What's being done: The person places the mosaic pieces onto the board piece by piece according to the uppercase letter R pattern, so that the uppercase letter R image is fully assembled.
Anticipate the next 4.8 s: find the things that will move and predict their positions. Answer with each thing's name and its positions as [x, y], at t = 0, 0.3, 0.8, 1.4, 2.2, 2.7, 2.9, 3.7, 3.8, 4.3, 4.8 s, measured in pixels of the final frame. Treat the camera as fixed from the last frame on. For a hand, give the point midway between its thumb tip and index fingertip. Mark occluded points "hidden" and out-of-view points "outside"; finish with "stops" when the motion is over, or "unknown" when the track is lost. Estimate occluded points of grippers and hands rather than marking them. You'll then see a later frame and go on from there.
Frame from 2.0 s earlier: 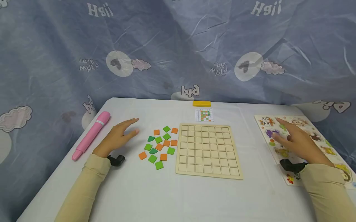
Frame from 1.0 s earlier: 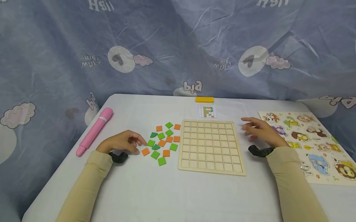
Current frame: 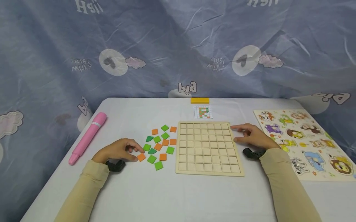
orange square tile: [141, 157] [142, 157] [142, 153] [152, 139] [176, 125] [188, 125] [192, 126] [197, 131] stops
left hand: [143, 158] [143, 158] [143, 154] [154, 141] [179, 126] [191, 125] [195, 127] [199, 132] [199, 132] [198, 131] [182, 132]

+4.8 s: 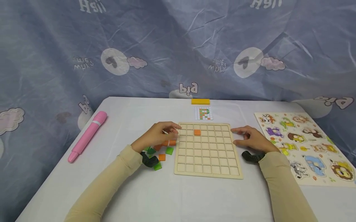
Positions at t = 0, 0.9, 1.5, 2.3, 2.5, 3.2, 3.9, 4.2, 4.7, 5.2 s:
light green square tile: [146, 147] [146, 147] [146, 147] [146, 147] [146, 147] [146, 140] [173, 129] [183, 126] [197, 126] [202, 130]
left hand: [182, 132] [149, 137] [146, 144] [147, 148] [147, 148] [147, 141] [175, 130] [186, 127] [200, 126] [206, 130]

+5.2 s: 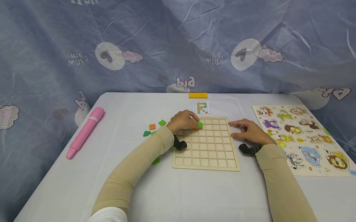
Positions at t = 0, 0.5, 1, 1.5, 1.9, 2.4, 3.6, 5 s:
left hand: [203, 124] [204, 126] [204, 127] [202, 126] [186, 122] [158, 115] [151, 123] [153, 126]

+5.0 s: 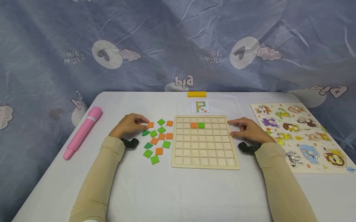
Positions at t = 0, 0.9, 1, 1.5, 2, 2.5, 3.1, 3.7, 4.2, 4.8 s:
orange square tile: [150, 125] [153, 115] [156, 114] [174, 112] [193, 115] [205, 121] [208, 125] stops
left hand: [152, 125] [155, 115] [158, 115] [176, 112] [197, 114] [209, 121] [211, 126] [211, 126] [205, 127] [174, 128]

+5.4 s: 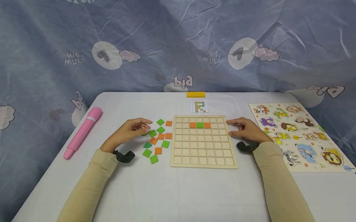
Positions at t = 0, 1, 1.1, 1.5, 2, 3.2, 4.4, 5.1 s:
dark green quarter-circle tile: [145, 133] [145, 133] [145, 133] [144, 132] [142, 130] [158, 122] [205, 117] [213, 121]
left hand: [153, 127] [147, 131] [147, 132] [147, 133] [145, 131] [161, 121] [208, 117] [217, 121]

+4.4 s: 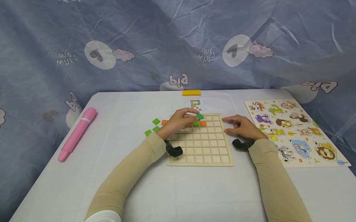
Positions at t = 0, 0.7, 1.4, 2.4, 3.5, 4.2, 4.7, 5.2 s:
dark green quarter-circle tile: [200, 116] [209, 120] [210, 123] stops
left hand: [203, 116] [212, 119] [213, 123] [212, 122] [158, 125] [148, 126] [150, 131] [149, 132]

